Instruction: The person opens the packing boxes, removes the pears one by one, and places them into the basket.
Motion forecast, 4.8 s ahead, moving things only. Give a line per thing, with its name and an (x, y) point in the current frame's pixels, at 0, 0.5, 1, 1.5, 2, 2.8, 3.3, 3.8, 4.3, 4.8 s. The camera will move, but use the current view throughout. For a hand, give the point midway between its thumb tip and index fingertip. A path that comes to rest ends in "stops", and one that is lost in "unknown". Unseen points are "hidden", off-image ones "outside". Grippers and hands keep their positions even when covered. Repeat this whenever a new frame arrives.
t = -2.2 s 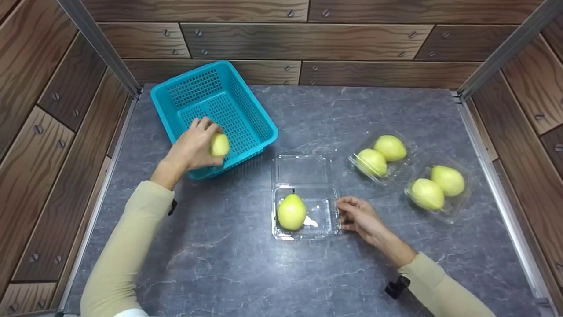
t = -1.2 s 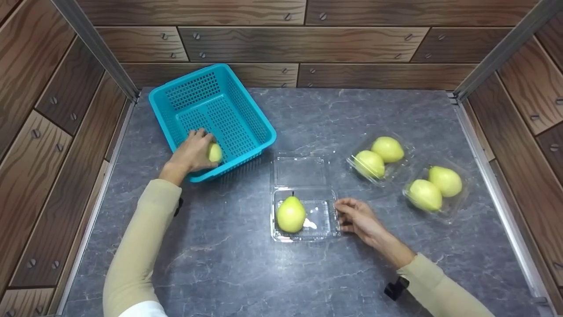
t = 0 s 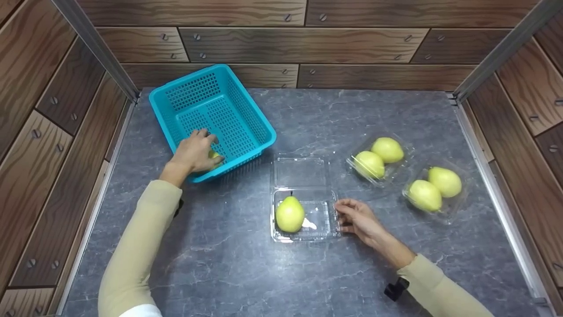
yellow-green pear: (289, 215) (289, 215) (289, 215) (289, 215) (289, 215) (293, 217) (295, 216) (298, 217) (296, 212) (292, 201)
left hand: (232, 156) (248, 154) (274, 169) (290, 191) (300, 213) (305, 224) (308, 225) (311, 225) (308, 222) (303, 210)

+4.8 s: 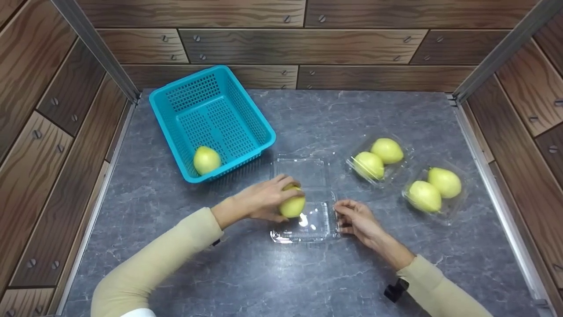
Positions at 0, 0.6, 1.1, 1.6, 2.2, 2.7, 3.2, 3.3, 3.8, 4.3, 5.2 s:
yellow-green pear: (291, 202) (267, 174) (236, 148) (211, 138) (201, 133) (200, 135) stops
left hand: (303, 211) (282, 184) (252, 158) (229, 145) (217, 137) (216, 139) (219, 140) (218, 140) (219, 140) (225, 137) (263, 165)

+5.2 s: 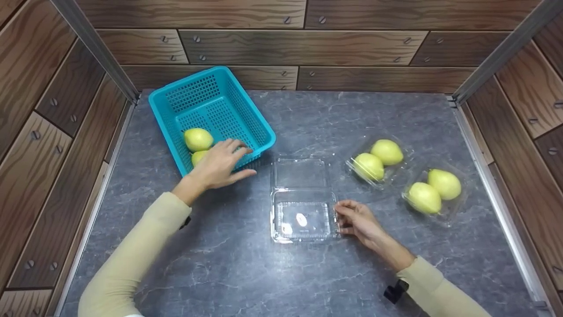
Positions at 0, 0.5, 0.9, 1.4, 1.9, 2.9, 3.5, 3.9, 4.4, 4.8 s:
open clear plastic clamshell box: (303, 198) (303, 198) (303, 198) (303, 198) (305, 195) (307, 186) (308, 180) (308, 179) (309, 176) (310, 173)
left hand: (263, 166) (279, 196) (287, 218) (291, 236) (293, 239) (297, 226) (299, 220) (299, 219) (293, 200) (274, 184)
right hand: (342, 210) (341, 210) (342, 210) (341, 208) (342, 207) (335, 206) (323, 218) (321, 219) (323, 215) (327, 210)

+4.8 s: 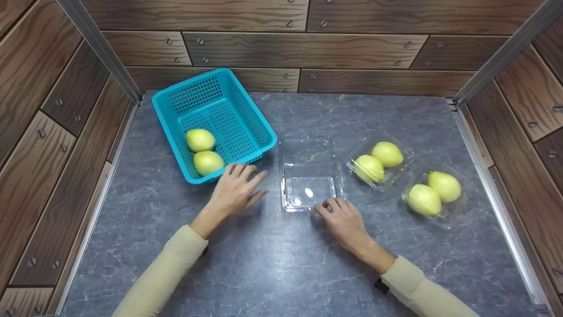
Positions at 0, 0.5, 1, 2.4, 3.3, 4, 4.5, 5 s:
open clear plastic clamshell box: (311, 174) (312, 167) (310, 158) (304, 133) (298, 124) (294, 120) stops
left hand: (275, 184) (251, 175) (246, 176) (239, 174) stops
right hand: (327, 211) (327, 203) (327, 192) (319, 164) (312, 155) (308, 151) (305, 151) (317, 157)

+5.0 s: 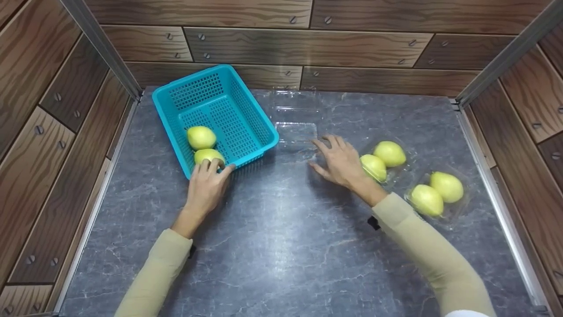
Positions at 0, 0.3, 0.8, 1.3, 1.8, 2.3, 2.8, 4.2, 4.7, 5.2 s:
closed clear plastic box with two pears: (381, 162) (381, 162) (381, 162) (381, 162) (381, 162) (380, 162) (376, 164) (348, 178) (338, 183) (332, 186)
right hand: (319, 156) (334, 162) (362, 169) (379, 173) (384, 175) (383, 176) (377, 178) (348, 194) (338, 199) (331, 202)

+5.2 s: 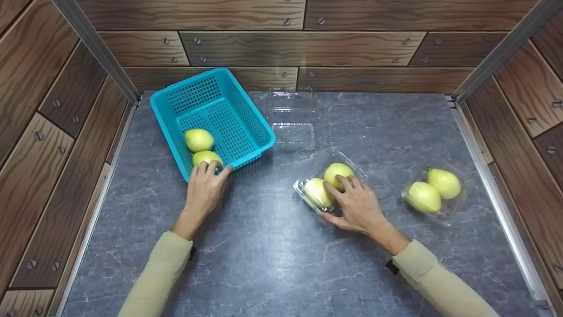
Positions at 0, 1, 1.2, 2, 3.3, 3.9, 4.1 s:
closed clear plastic box with two pears: (329, 185) (314, 191) (310, 191) stops
left hand: (238, 173) (238, 173) (238, 173) (259, 182) (315, 210) stops
right hand: (329, 201) (311, 207) (308, 208) (322, 202) (332, 196) stops

